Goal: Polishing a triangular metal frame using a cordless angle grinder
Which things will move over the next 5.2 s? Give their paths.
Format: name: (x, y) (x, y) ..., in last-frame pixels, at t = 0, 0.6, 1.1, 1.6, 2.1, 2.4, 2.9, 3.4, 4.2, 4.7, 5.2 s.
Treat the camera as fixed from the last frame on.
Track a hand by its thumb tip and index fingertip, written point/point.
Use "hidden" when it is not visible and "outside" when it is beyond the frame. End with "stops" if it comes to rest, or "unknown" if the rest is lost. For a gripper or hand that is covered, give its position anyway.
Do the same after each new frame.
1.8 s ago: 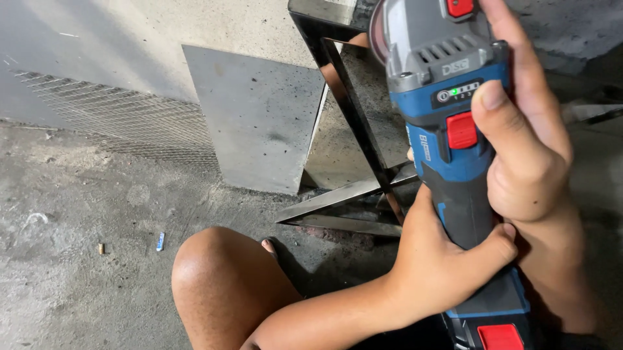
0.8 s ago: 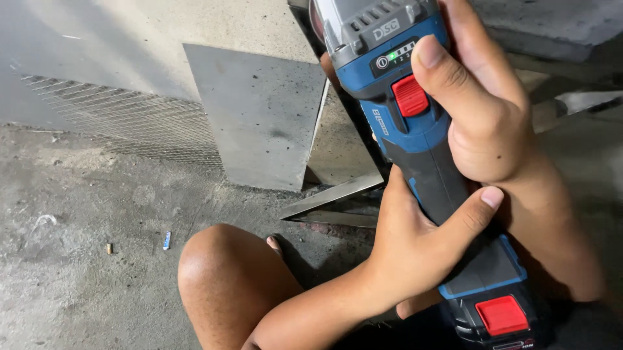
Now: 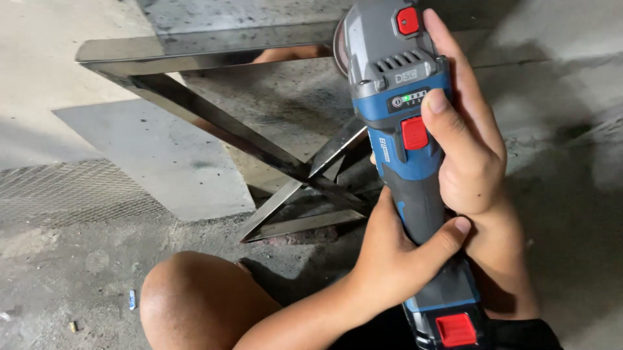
blue and gray cordless angle grinder: (413, 160) (521, 142) (545, 123) (544, 114) (542, 119) (529, 121) (523, 120) (532, 123) (524, 127) (526, 123) (507, 131)
left hand: (458, 229)/(435, 181) (532, 218)/(494, 175) (507, 204)/(483, 167) (501, 189)/(480, 161) (504, 189)/(485, 161) (505, 187)/(487, 159) (501, 187)/(485, 160) (503, 187)/(485, 159) (498, 187)/(488, 160) (499, 185)/(480, 155) (495, 185)/(483, 159)
right hand: (430, 102)/(424, 24) (589, 85)/(594, 29) (583, 115)/(618, 79) (561, 119)/(619, 73) (548, 125)/(617, 82) (535, 123)/(594, 67) (527, 122)/(587, 65) (538, 123)/(600, 76) (529, 125)/(596, 73) (538, 125)/(594, 77) (518, 133)/(571, 68)

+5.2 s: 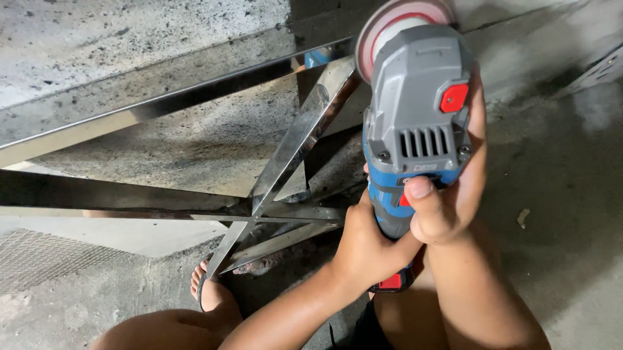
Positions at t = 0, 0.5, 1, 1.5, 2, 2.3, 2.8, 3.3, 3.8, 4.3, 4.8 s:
blue and gray cordless angle grinder: (414, 163) (427, 147) (413, 152) (392, 155) (407, 149) (410, 149) (395, 158) (396, 152) (409, 147) (401, 153) (426, 147)
left hand: (422, 226)/(404, 190) (418, 226)/(396, 181) (415, 225)/(392, 185) (399, 225)/(380, 191) (403, 225)/(383, 186) (403, 225)/(384, 186) (399, 222)/(382, 184) (394, 222)/(382, 185) (404, 221)/(385, 182) (405, 218)/(391, 180) (413, 225)/(391, 188)
right hand: (412, 184)/(466, 70) (427, 162)/(494, 67) (412, 170)/(466, 69) (388, 179)/(440, 65) (403, 167)/(459, 75) (408, 167)/(465, 68) (392, 179)/(441, 74) (388, 173)/(452, 77) (406, 165)/(464, 80) (398, 173)/(456, 70) (425, 163)/(485, 74)

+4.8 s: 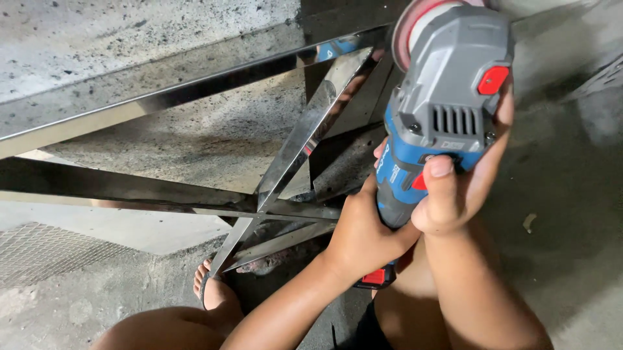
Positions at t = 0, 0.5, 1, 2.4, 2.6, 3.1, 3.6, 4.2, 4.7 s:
blue and gray cordless angle grinder: (435, 146) (452, 148) (452, 151) (423, 160) (443, 154) (415, 162) (429, 148) (438, 147) (415, 154)
left hand: (420, 224)/(397, 186) (422, 228)/(402, 191) (424, 228)/(409, 189) (416, 228)/(416, 190) (420, 230)/(407, 191) (414, 229)/(412, 191) (416, 223)/(397, 199) (411, 220)/(392, 174) (406, 222)/(403, 180)
right hand: (435, 161)/(496, 73) (453, 162)/(507, 103) (397, 170)/(519, 97) (380, 181)/(483, 87) (392, 171)/(506, 87) (373, 183)/(473, 90) (374, 173)/(487, 92) (384, 162)/(498, 88) (367, 174)/(474, 85)

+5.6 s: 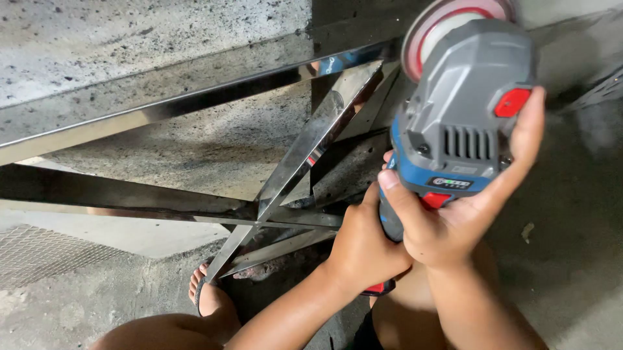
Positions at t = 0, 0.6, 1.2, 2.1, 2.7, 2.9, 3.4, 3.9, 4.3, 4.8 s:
blue and gray cordless angle grinder: (446, 160) (441, 159) (447, 160) (419, 165) (423, 165) (425, 161) (407, 170) (415, 164) (427, 158) (398, 167)
right hand: (393, 174)/(530, 102) (387, 170)/(525, 98) (397, 168)/(533, 101) (369, 181)/(499, 103) (372, 177)/(495, 101) (378, 172)/(502, 102) (361, 189)/(474, 102) (365, 181)/(487, 102) (374, 172)/(503, 89) (358, 186)/(465, 96)

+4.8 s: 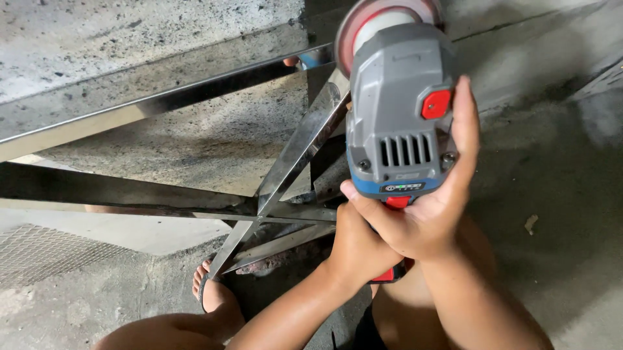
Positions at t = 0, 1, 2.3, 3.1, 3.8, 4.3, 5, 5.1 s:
blue and gray cordless angle grinder: (396, 163) (396, 160) (439, 147) (435, 142) (426, 143) (447, 136) (427, 152) (428, 151)
left hand: (407, 224)/(401, 193) (410, 218)/(403, 183) (415, 219)/(400, 177) (418, 219)/(402, 178) (415, 218)/(400, 181) (418, 220)/(399, 177) (416, 223)/(403, 185) (415, 222)/(406, 180)
right hand: (355, 183)/(463, 90) (355, 178)/(465, 90) (389, 161)/(523, 91) (390, 160)/(517, 73) (381, 159)/(508, 76) (398, 150)/(530, 75) (379, 166)/(514, 85) (381, 165)/(513, 82)

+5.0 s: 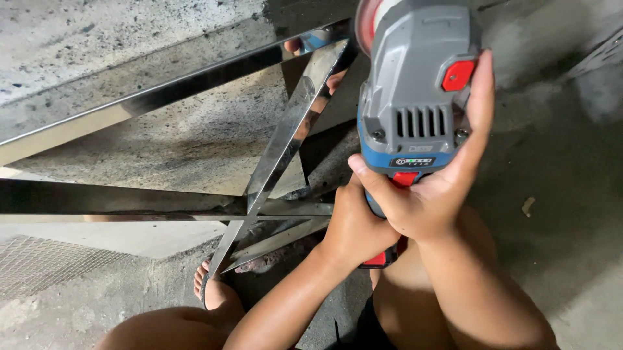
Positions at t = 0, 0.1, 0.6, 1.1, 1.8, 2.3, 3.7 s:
blue and gray cordless angle grinder: (408, 142) (408, 140) (413, 138) (376, 155) (371, 158) (388, 150) (417, 138)
left hand: (403, 214)/(389, 177) (402, 213)/(391, 171) (403, 211)/(388, 172) (396, 203)/(392, 172) (391, 205)/(384, 176) (391, 209)/(384, 174) (401, 204)/(379, 181)
right hand: (358, 158)/(484, 67) (360, 157)/(483, 65) (361, 153)/(489, 75) (341, 173)/(434, 86) (335, 177)/(421, 94) (341, 168)/(447, 94) (340, 164)/(465, 77)

